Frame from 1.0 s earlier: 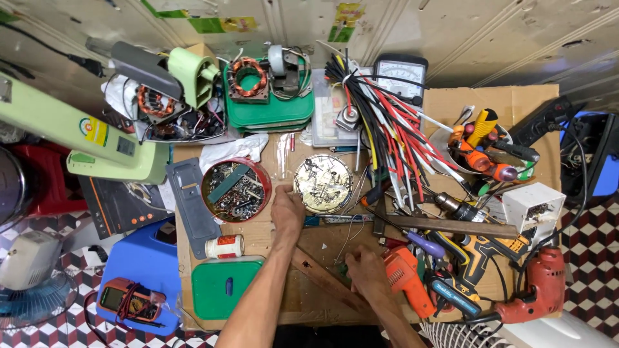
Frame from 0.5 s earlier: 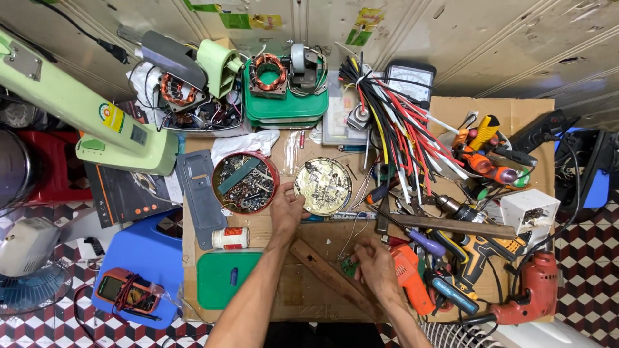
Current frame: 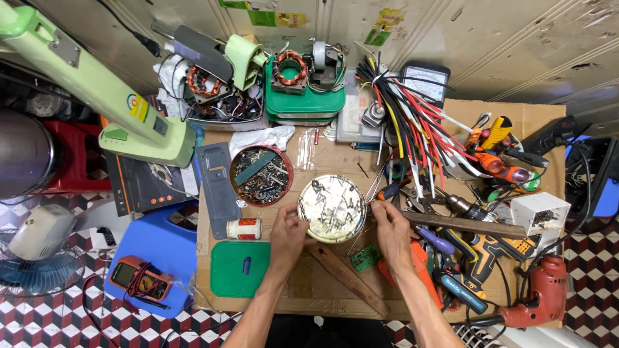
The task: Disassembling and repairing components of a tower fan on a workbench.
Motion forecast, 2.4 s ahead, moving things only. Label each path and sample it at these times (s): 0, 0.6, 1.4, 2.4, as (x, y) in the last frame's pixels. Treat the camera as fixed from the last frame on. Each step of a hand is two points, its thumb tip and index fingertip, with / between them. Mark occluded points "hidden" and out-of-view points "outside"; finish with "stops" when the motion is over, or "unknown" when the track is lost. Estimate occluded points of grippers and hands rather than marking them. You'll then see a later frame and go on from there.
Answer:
round gold tin lid with small screws and parts: (332, 208) (329, 237) stops
left hand: (307, 221)/(301, 206) (301, 248)/(297, 229) (303, 255)/(294, 237) (305, 255)/(298, 237)
right hand: (375, 204)/(370, 202) (360, 201)/(348, 202) (346, 246)/(352, 236) (347, 239)/(353, 234)

